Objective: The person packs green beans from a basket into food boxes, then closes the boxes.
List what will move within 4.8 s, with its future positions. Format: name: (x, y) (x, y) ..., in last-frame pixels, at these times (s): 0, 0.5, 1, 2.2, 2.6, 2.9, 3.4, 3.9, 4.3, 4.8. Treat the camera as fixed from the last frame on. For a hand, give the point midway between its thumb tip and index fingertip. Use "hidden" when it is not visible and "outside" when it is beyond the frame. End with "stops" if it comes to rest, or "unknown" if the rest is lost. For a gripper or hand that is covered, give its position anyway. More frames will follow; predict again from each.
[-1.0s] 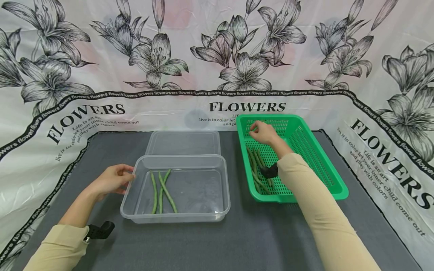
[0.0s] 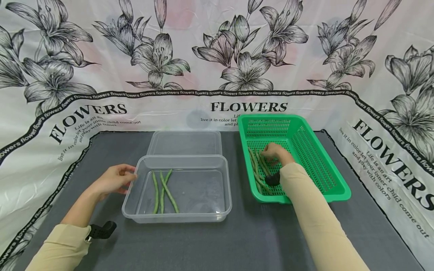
green bean: (266, 166) (266, 167) (265, 165) (260, 142) (245, 143) (234, 143) (214, 154) (196, 165) (186, 172) (177, 181)
right hand: (265, 155) (266, 158) (265, 154) (254, 129) (239, 129) (230, 131) (211, 143) (192, 153) (184, 160) (175, 168)

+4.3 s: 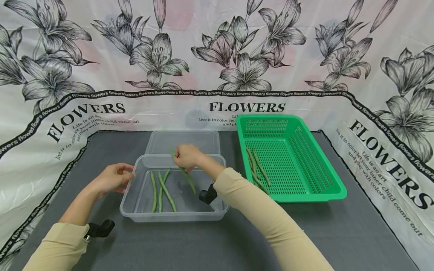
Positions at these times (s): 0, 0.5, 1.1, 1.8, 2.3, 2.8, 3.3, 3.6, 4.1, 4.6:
green bean: (184, 172) (176, 180) (170, 187) stops
right hand: (182, 159) (173, 168) (169, 170) (180, 157) (194, 143) (224, 129) (252, 134) (258, 141) (259, 150) (259, 156)

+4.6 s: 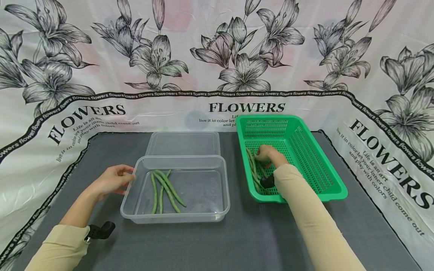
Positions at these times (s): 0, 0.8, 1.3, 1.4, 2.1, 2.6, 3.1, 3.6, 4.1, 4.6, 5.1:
green bean: (261, 167) (263, 167) (267, 156) (266, 153) (257, 144) (238, 148) (219, 155) (199, 167) (186, 176) (176, 182) (180, 190)
right hand: (259, 156) (263, 158) (264, 145) (264, 143) (255, 133) (236, 137) (217, 144) (194, 156) (183, 166) (178, 173) (179, 175)

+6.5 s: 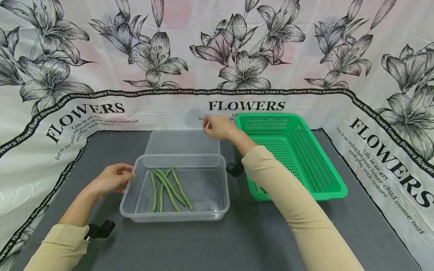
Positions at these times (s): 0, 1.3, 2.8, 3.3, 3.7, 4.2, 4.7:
green bean: (254, 164) (254, 164) (254, 165) (255, 162) (256, 155) (258, 145) (253, 138)
right hand: (207, 129) (250, 132) (252, 152) (255, 148) (255, 144) (258, 133) (251, 125)

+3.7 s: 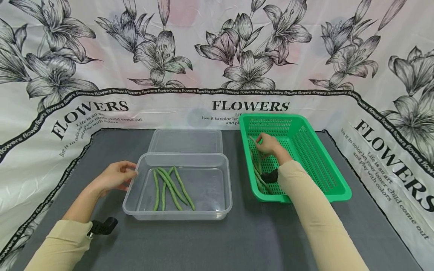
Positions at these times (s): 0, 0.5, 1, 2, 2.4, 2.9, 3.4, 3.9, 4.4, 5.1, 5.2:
green bean: (259, 156) (262, 145) (257, 138) (218, 148) (205, 157) (190, 167) (181, 175) (174, 185) stops
right hand: (259, 144) (262, 133) (255, 125) (214, 137) (201, 145) (186, 155) (178, 163) (179, 165) (184, 152) (205, 134) (211, 133)

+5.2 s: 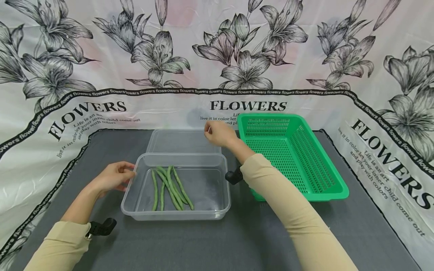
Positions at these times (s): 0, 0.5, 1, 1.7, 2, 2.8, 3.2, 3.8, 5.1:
green bean: (255, 167) (255, 167) (255, 167) (255, 167) (255, 167) (255, 167) (254, 165) (254, 157) (259, 134)
right hand: (209, 133) (237, 125) (253, 133) (255, 148) (253, 151) (254, 152) (254, 152) (256, 149) (258, 129)

